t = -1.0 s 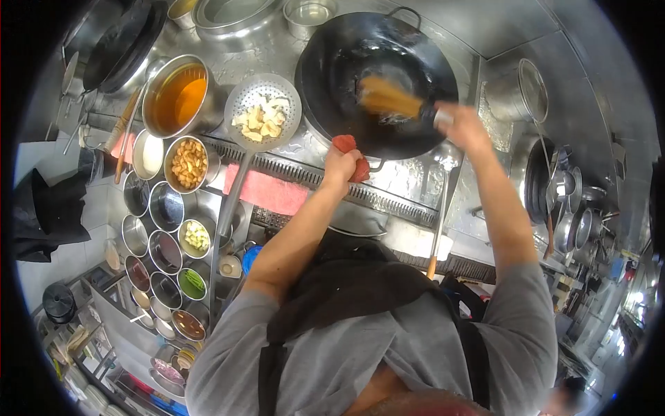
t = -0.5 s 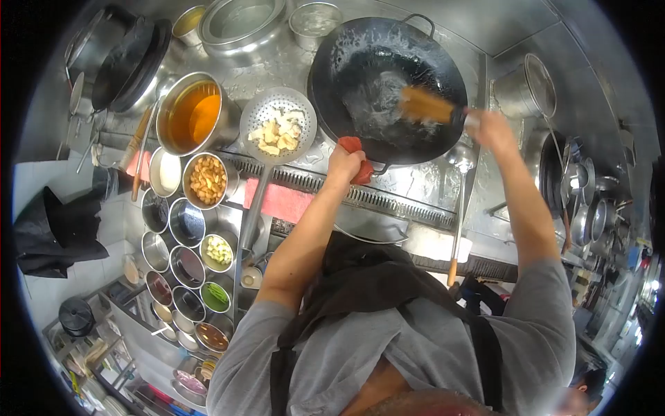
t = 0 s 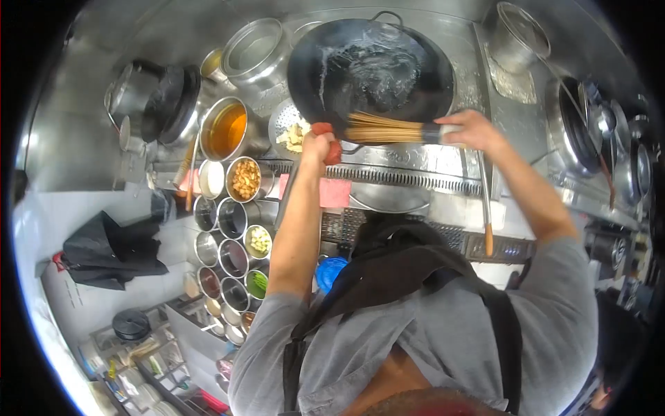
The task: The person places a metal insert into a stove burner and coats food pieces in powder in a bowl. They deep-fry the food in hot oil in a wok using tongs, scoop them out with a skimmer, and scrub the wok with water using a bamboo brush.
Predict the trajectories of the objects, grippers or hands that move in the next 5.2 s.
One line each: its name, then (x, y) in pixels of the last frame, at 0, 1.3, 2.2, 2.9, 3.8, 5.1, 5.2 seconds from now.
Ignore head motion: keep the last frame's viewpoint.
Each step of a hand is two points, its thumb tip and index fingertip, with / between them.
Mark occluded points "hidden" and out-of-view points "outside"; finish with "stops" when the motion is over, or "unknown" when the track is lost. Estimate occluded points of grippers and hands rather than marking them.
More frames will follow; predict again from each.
black wok: (371, 80) (378, 73) (381, 73) (388, 71) stops
bamboo wok brush: (400, 131) (449, 125) (429, 72) (500, 37) (455, 169) stops
small red cloth: (327, 144) (328, 140) (366, 135) (339, 154) (328, 191) stops
long metal ladle with wooden handle: (485, 189) (485, 189) (485, 189) (485, 189) (483, 170) (278, 19) (308, 1)
left hand: (333, 133)/(332, 124) (335, 135)/(331, 122) (364, 122)/(357, 124) (333, 135)/(334, 133) (325, 178)/(309, 172) (313, 297)/(315, 298) (307, 294)/(308, 294)
right hand: (448, 136)/(439, 117) (475, 167)/(480, 148) (446, 79)/(438, 63) (517, 72)/(519, 55) (498, 233)/(504, 229) (268, 22)/(269, 24) (301, 7)/(302, 8)

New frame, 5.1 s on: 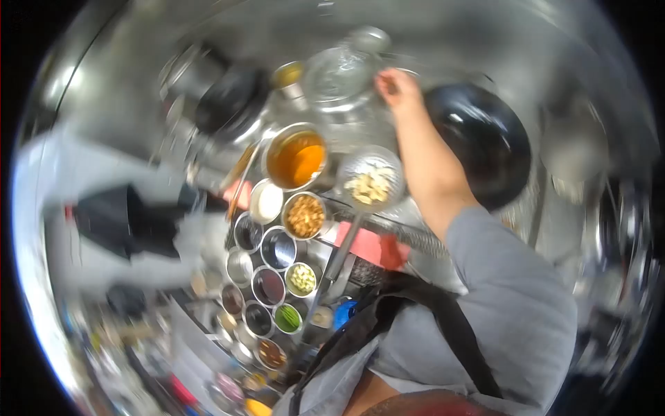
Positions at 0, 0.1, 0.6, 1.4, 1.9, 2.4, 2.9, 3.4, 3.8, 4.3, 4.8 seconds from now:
long metal ladle with wooden handle: (380, 61) (425, 55) (564, 163) (529, 277) (521, 285) (539, 276) (557, 266) (577, 253) (581, 259) (571, 252) (400, 202)
left hand: (335, 339)/(336, 340) (330, 335)/(331, 335) (361, 326)/(362, 323) (359, 326)/(361, 325) (354, 355)/(353, 356) (393, 369)/(392, 371) (427, 360)/(424, 357) (473, 283)/(472, 280) (469, 282)/(473, 280) (473, 283)/(474, 285) (373, 324)/(371, 324)
right hand: (383, 68)/(384, 71) (422, 67)/(422, 68) (563, 190)/(563, 191) (508, 317)/(519, 307) (504, 313)/(510, 306) (520, 293)/(524, 283) (524, 245)/(524, 239) (561, 300)/(570, 285) (561, 313)/(571, 298) (556, 307)/(564, 293) (446, 247)/(437, 217)

